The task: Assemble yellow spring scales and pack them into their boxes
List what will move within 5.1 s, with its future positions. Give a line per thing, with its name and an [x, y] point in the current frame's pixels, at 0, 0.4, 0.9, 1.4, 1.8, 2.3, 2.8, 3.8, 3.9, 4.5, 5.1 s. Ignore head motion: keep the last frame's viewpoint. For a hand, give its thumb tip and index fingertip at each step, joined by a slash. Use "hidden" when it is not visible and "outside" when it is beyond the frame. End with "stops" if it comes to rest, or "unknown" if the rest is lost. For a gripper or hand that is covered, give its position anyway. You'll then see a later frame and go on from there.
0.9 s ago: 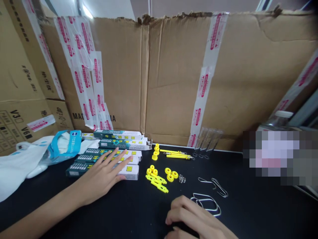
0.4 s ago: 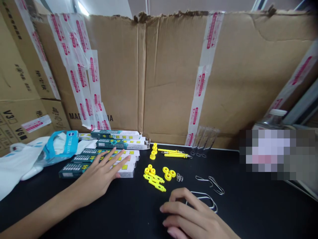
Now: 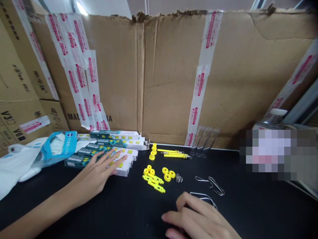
left hand: [109, 165]/[127, 157] [118, 176]/[134, 172] [146, 182]/[157, 179] [142, 183]/[152, 186] [143, 187]/[152, 183] [146, 190]/[153, 186] [146, 190]/[154, 187] [144, 185]/[153, 182] [142, 183]/[151, 181] [142, 183]/[136, 196] [144, 190]/[133, 207]

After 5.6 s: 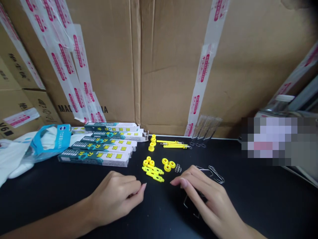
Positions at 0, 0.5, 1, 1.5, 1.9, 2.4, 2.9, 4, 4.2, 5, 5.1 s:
yellow scale rod with spring: [176, 146] [176, 146] [176, 146] [176, 146] [182, 153] [189, 154] [176, 176] [161, 180] [163, 182] [157, 191] [154, 196]
yellow ring cap: [167, 168] [167, 168] [167, 168] [167, 168] [167, 168] [167, 168] [171, 173] [152, 178] [152, 180] [156, 189] [157, 194]
left hand: [144, 184]/[132, 202] [144, 183]/[134, 198] [143, 185]/[131, 199] [144, 185]/[131, 199] [143, 185]/[131, 199] [143, 181]/[137, 192] [145, 183]/[140, 194] [154, 186]/[156, 175] [154, 188]/[156, 178] [159, 195]/[160, 189] [162, 201]/[161, 196]
right hand: [184, 183]/[174, 187] [182, 183]/[171, 180] [183, 180]/[173, 175] [193, 153]/[186, 140] [188, 155]/[185, 149] [191, 160]/[185, 154] [177, 176]/[169, 172] [175, 185]/[165, 182] [174, 186]/[164, 183] [168, 198]/[163, 186] [168, 202]/[164, 187]

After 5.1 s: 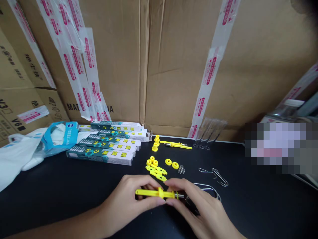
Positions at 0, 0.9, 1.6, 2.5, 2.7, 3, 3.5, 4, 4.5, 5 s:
yellow scale rod with spring: [158, 194] [154, 174] [153, 172] [147, 174] [149, 173] [149, 173] [150, 177] [148, 176] [146, 174] [144, 170]
yellow ring cap: [161, 193] [152, 175] [151, 174] [151, 161] [148, 159] [145, 159] [146, 162] [141, 162] [138, 158] [136, 157]
small metal hook: [207, 171] [207, 171] [205, 171] [176, 197] [162, 207] [155, 210] [156, 208] [159, 206] [158, 199] [158, 197]
left hand: [166, 200]/[164, 195] [155, 171]/[156, 169] [154, 165]/[149, 178] [156, 171]/[157, 167] [156, 173]/[153, 167] [159, 174]/[148, 168] [158, 177]/[150, 170] [157, 176]/[149, 170] [155, 171]/[147, 167] [154, 167]/[143, 163]
right hand: [172, 201]/[167, 187] [209, 156]/[202, 154] [202, 168]/[202, 169] [178, 181]/[177, 183] [166, 195]/[171, 197] [158, 199]/[165, 201] [160, 193]/[166, 197] [163, 188]/[167, 194] [164, 190]/[163, 196] [156, 208]/[160, 201]

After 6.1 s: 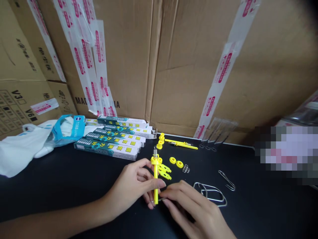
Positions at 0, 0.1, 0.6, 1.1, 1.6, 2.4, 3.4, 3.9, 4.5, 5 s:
yellow scale rod with spring: [156, 177] [157, 178] [159, 181] [159, 185] [158, 186] [155, 177] [152, 188] [152, 195] [139, 193] [149, 189]
yellow ring cap: [156, 161] [157, 161] [159, 165] [159, 167] [159, 167] [152, 161] [151, 213] [148, 224] [129, 214] hidden
small metal hook: [159, 200] [159, 201] [157, 207] [158, 208] [155, 211] [154, 206] [146, 225] [135, 225] [122, 225] hidden
flat yellow slotted hanger piece: [165, 175] [165, 175] [165, 175] [165, 175] [165, 175] [165, 175] [165, 175] [165, 175] [165, 175] [171, 185]
left hand: [167, 183]/[155, 175] [168, 183]/[156, 175] [171, 184]/[160, 182] [172, 181]/[157, 180] [171, 183]/[159, 182] [163, 174]/[166, 175] [162, 169]/[164, 167] [162, 167]/[163, 170] [161, 164]/[157, 177] [165, 182]/[165, 192]
right hand: [169, 202]/[159, 201] [172, 205]/[160, 198] [167, 211]/[169, 222] [170, 211]/[171, 222] [177, 213]/[168, 214] [162, 215]/[152, 193] unknown

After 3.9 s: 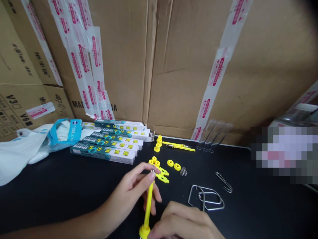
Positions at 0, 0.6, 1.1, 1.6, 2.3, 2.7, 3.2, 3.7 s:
yellow scale rod with spring: [150, 200] [136, 199] [146, 194] [148, 203] [147, 195] stops
yellow ring cap: [145, 231] [126, 221] hidden hidden hidden hidden hidden hidden
small metal hook: [132, 232] [118, 233] hidden hidden hidden hidden hidden hidden
flat yellow slotted hanger piece: [162, 179] [162, 179] [168, 189] [170, 194] [172, 190] [171, 189] [172, 187] [178, 186]
left hand: [159, 171]/[160, 174] [158, 168]/[155, 181] [162, 186]/[163, 196] [165, 197]/[167, 189] [162, 192]/[166, 191] [161, 193]/[160, 192] [160, 189]/[160, 190] [158, 187]/[158, 188]

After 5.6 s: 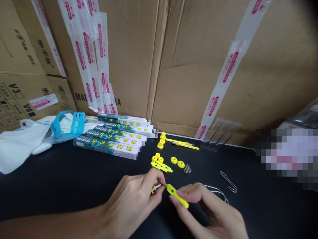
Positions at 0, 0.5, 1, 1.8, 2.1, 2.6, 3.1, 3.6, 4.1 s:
yellow scale rod with spring: [154, 191] [156, 191] [154, 193] [148, 191] [142, 198] [129, 212] [140, 207] [118, 224] [137, 210]
yellow ring cap: hidden hidden hidden hidden hidden [128, 214] [126, 223] [126, 223] [126, 221]
small metal hook: hidden hidden hidden hidden hidden [111, 226] [105, 227] stops
flat yellow slotted hanger piece: hidden hidden [175, 195] [176, 188] [174, 187] [166, 186] [175, 178] [171, 185] [165, 181]
left hand: [157, 188]/[162, 187] [158, 189]/[164, 189] [155, 188]/[159, 190] [166, 187]/[149, 186] [165, 179]/[152, 184] [166, 174]/[156, 178] [170, 181]/[170, 183] [172, 199]/[167, 206] [171, 186]/[167, 198]

